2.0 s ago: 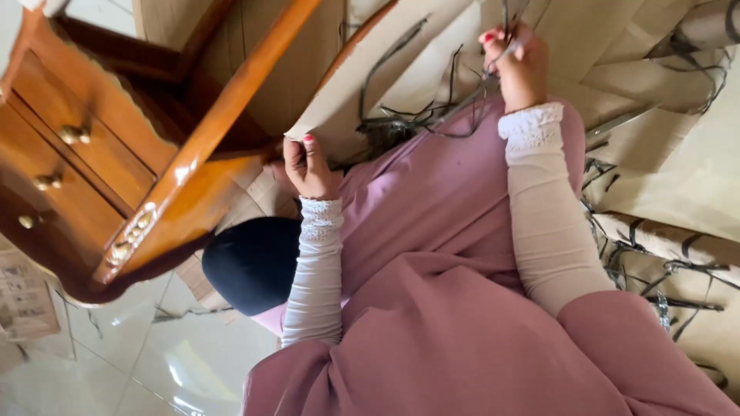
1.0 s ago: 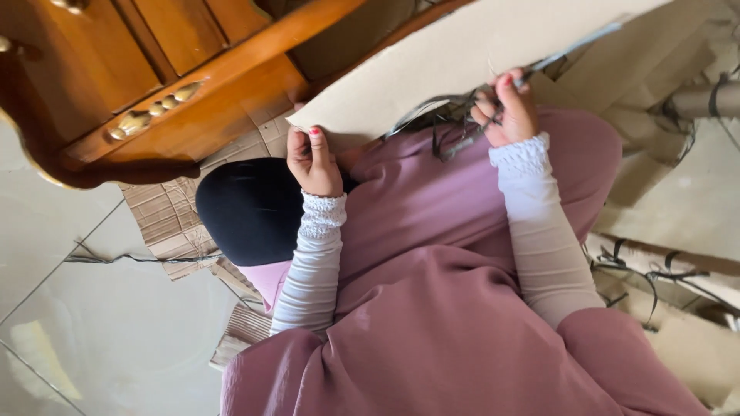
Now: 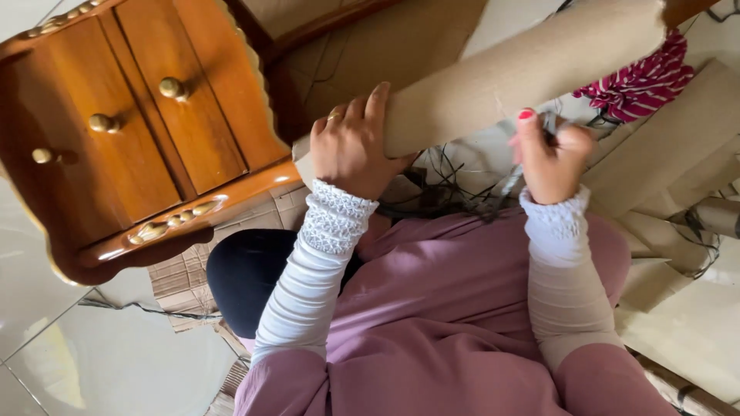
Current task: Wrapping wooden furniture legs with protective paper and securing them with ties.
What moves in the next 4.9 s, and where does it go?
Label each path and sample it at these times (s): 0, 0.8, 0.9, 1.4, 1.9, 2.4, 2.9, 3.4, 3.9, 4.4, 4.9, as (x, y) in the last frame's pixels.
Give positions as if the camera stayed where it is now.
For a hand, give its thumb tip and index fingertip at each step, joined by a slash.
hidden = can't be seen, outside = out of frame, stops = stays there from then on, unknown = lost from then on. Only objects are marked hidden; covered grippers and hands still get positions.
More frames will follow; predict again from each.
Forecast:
long brown cardboard strip: (491, 87) (476, 161) (475, 164) (469, 163) (469, 160) stops
dark grey plastic tie string: (526, 150) (501, 125) (500, 126) (493, 127) outside outside (374, 4) outside outside outside hidden
left hand: (418, 159)/(386, 92) (427, 202)/(384, 164) (418, 209)/(388, 160) (430, 213)/(399, 147) (425, 203)/(403, 149) (423, 203)/(404, 151) (420, 196)/(399, 150) (425, 196)/(400, 150) (424, 194)/(403, 151) (424, 197)/(402, 149) (422, 195)/(402, 145)
right hand: (526, 109)/(515, 144) (471, 160)/(519, 122) (471, 156)/(516, 124) (475, 148)/(502, 117) outside outside outside outside outside outside outside

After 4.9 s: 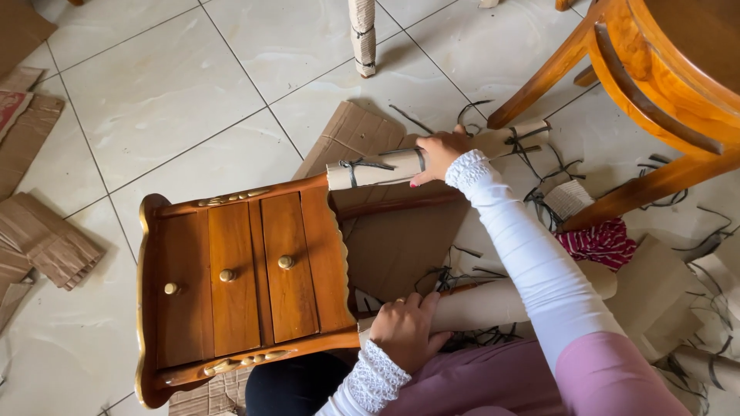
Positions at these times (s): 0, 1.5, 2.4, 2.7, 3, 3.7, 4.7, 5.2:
long brown cardboard strip: (486, 305) (485, 307) (502, 316) (513, 328) (520, 338) (493, 367) stops
dark grey plastic tie string: hidden (489, 292) (469, 355) (497, 366) (492, 361) (457, 401) outside outside
cardboard sleeve bound with black ties: (437, 158) (442, 184) hidden hidden hidden hidden hidden hidden
left hand: (450, 334)/(434, 294) (455, 331)/(426, 301) (454, 345)/(436, 299) (454, 360)/(450, 327) (462, 376)/(460, 346) (469, 381)/(467, 373) (454, 394)/(464, 392) (464, 402)/(464, 395)
right hand: (410, 187)/(424, 154) (474, 314)/(473, 293) (480, 357)/(471, 365) (504, 381)/(495, 392) (498, 380)/(490, 377) (455, 409)/(456, 408) outside (475, 398)/(480, 393)

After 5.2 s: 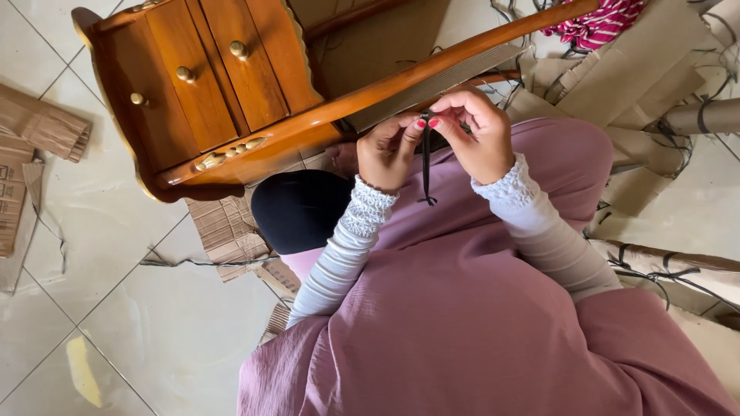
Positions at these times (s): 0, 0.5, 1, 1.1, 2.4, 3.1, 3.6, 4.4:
dark grey plastic tie string: (427, 156) (428, 162) (415, 164) (409, 167) (430, 131) (428, 119) (425, 149) (431, 157)
left hand: (421, 119)/(422, 116) (423, 124)/(425, 116) (419, 126)/(425, 122) (420, 128)/(427, 124) (430, 125)/(432, 124) (425, 120)/(426, 117) (431, 121)/(431, 122) (336, 103)/(344, 103)
right hand: (431, 114)/(435, 107) (434, 111)/(428, 105) (433, 115)/(431, 118) (433, 115)/(433, 120) (435, 119)/(438, 121) (434, 113)/(434, 109) (441, 117)/(440, 121) (434, 169)/(440, 153)

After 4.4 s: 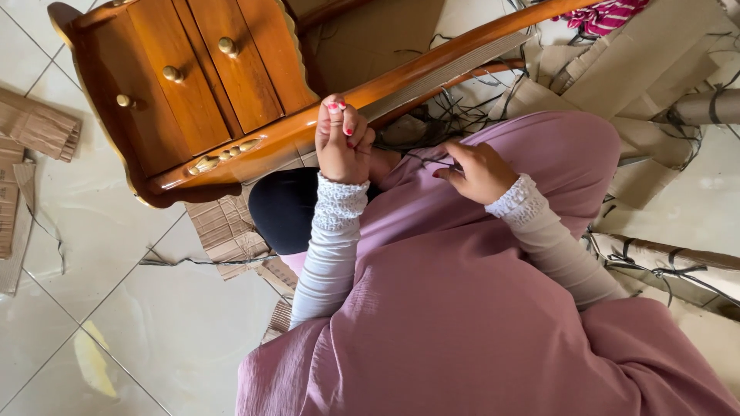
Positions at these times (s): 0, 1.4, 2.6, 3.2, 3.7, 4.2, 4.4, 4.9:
long brown cardboard strip: (449, 72) (449, 72) (449, 72) (449, 72) (438, 55) (471, 71) (487, 83) (499, 123)
dark grey plastic tie string: (434, 159) (492, 185) (464, 160) (479, 93) (454, 94) (451, 92) (459, 90) (505, 74)
left hand: (333, 106)/(342, 105) (454, 212)/(452, 227) (426, 179)/(435, 184) (400, 166)/(403, 165) (392, 154)/(398, 155) (398, 155)/(404, 152) (412, 148)/(422, 140) (417, 114)/(413, 110)
right hand: (437, 170)/(442, 154) (524, 132)/(544, 145) (473, 156)/(486, 161) (459, 116)/(469, 109) (449, 98)/(452, 84) (449, 99)/(451, 91) (465, 100)/(469, 97) (502, 103)/(502, 97)

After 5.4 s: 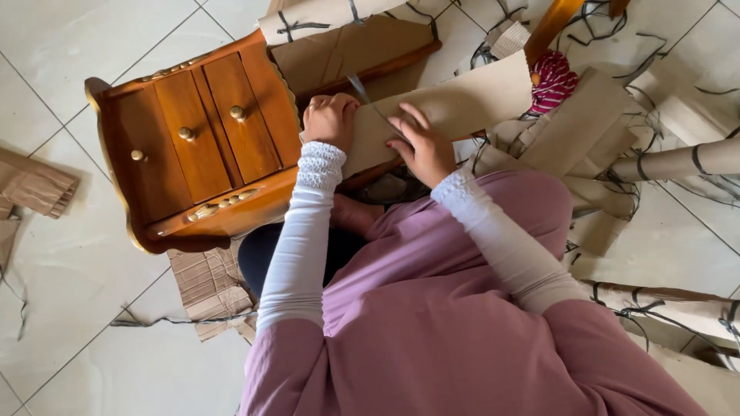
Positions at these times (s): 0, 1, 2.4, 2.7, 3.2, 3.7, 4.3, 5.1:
long brown cardboard strip: (428, 113) (444, 109) (445, 110) (450, 110) (439, 116) (448, 114) (455, 108) (443, 113)
dark grey plastic tie string: (379, 113) (388, 118) (410, 114) (411, 102) (472, 86) (496, 81) (502, 82) (487, 119)
left hand: (358, 105)/(353, 105) (372, 166)/(366, 143) (390, 148)/(372, 139) (366, 143)/(370, 142) (375, 151)/(369, 142) (414, 151)/(385, 133) (432, 139)/(398, 132) (425, 146)/(397, 133)
right hand: (391, 142)/(393, 116) (419, 157)/(413, 114) (439, 141)/(421, 111) (440, 125)/(429, 115) (462, 126)/(472, 87) (519, 97)/(523, 69) (516, 101)/(518, 81) (462, 146)/(466, 130)

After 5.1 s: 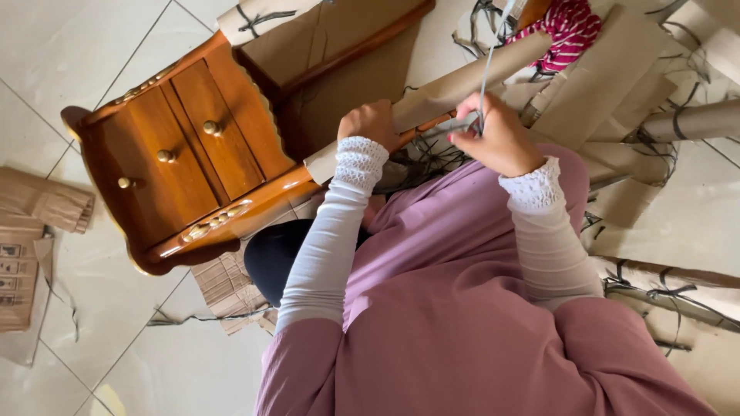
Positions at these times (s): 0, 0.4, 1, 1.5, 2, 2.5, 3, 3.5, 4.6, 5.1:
dark grey plastic tie string: (482, 102) (468, 167) (456, 171) (423, 179) (408, 169) (407, 170) (410, 171) (408, 174) (421, 119) (403, 110)
left hand: (418, 135)/(386, 123) (418, 133)/(385, 122) (416, 135)/(387, 122) (409, 140)/(389, 114) (423, 139)/(395, 103) (428, 128)/(393, 94) (423, 119)/(399, 108) (412, 127)/(408, 96) (418, 133)/(422, 129) (412, 122)/(410, 122)
right hand: (455, 136)/(460, 117) (443, 166)/(446, 162) (439, 156)/(437, 162) (419, 127)/(411, 134) (408, 136)/(425, 137) (412, 129)/(422, 132) (415, 135)/(427, 134) (402, 131)/(410, 132) (413, 133)/(416, 131) (400, 128)/(402, 120)

